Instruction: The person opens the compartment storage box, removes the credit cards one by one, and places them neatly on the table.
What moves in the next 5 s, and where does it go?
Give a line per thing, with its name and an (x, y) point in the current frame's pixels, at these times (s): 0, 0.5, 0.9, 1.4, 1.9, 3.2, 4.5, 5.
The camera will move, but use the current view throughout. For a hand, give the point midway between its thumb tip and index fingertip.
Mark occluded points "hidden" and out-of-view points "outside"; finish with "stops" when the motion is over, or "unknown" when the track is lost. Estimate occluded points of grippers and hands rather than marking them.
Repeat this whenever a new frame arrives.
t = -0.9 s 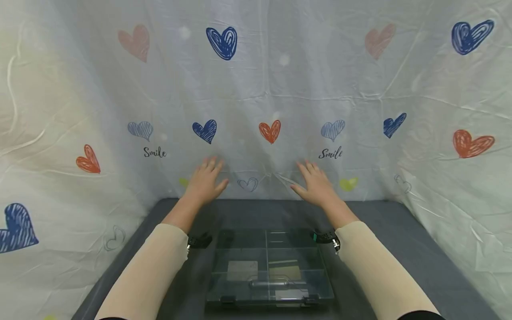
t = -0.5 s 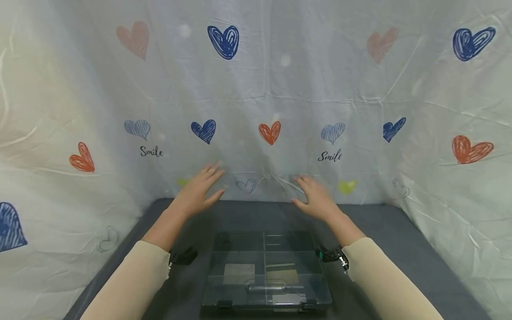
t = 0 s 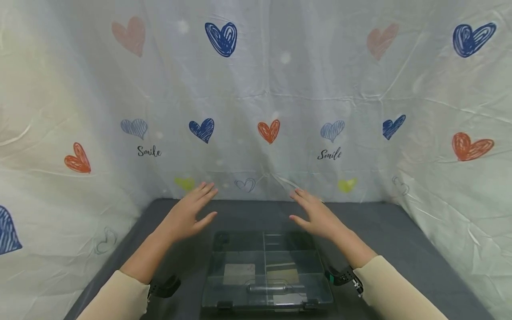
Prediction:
left hand: (215, 202) (222, 220) (225, 238) (228, 273) (229, 295) (226, 303) (224, 309) (226, 310)
right hand: (289, 206) (282, 226) (276, 238) (276, 260) (290, 283) (304, 307) (302, 314) (303, 312)

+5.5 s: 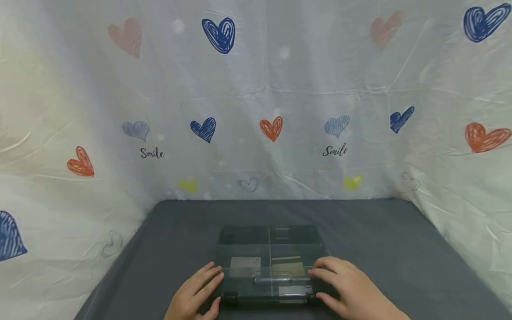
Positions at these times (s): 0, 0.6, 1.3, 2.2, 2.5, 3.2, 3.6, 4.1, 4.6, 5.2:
translucent dark compartment storage box: (271, 265) (272, 265) (273, 265) (272, 264) (272, 257) (271, 249) stops
left hand: (220, 288) (218, 285) (214, 279) (213, 235) (212, 221) (216, 206) (215, 206) (219, 210) (220, 215) (222, 221)
right hand: (308, 288) (328, 302) (335, 296) (333, 241) (330, 231) (325, 205) (321, 206) (316, 208) (318, 206) (314, 212)

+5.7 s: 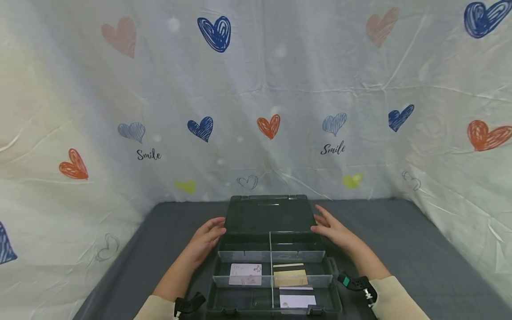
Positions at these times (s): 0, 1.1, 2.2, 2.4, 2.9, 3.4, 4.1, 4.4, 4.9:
gold card with black stripe: (290, 275) (290, 275) (287, 275) (286, 274) (286, 273) (284, 268) (286, 260) (290, 257) (305, 244)
left hand: (222, 225) (223, 276) (218, 290) stops
right hand: (313, 216) (306, 240) (301, 270) (299, 270) (298, 270) (288, 260) (291, 251) (297, 247) (314, 235)

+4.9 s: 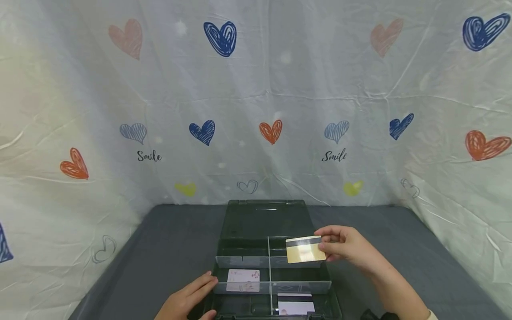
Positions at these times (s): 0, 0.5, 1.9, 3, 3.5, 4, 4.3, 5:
gold card with black stripe: (306, 250) (323, 243) (357, 253) (349, 259) stops
right hand: (315, 242) (334, 237) (364, 249) (357, 255) (357, 255) (358, 243) (354, 235) (335, 247)

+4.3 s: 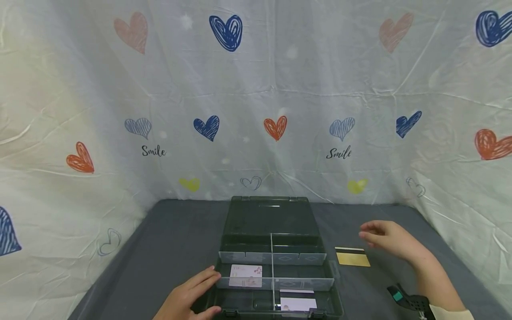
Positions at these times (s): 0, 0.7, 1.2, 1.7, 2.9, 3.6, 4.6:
white card with black stripe: (298, 300) (298, 300) (298, 300) (298, 300) (292, 301) (291, 300) (286, 295)
right hand: (358, 233) (338, 245) (324, 269) (312, 299) (303, 301) (299, 301) (287, 286)

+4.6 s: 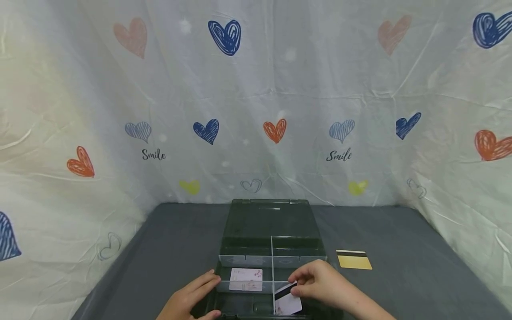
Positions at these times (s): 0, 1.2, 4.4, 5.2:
white card with black stripe: (287, 299) (318, 256) (392, 256) (392, 256)
right hand: (288, 290) (327, 246) unknown

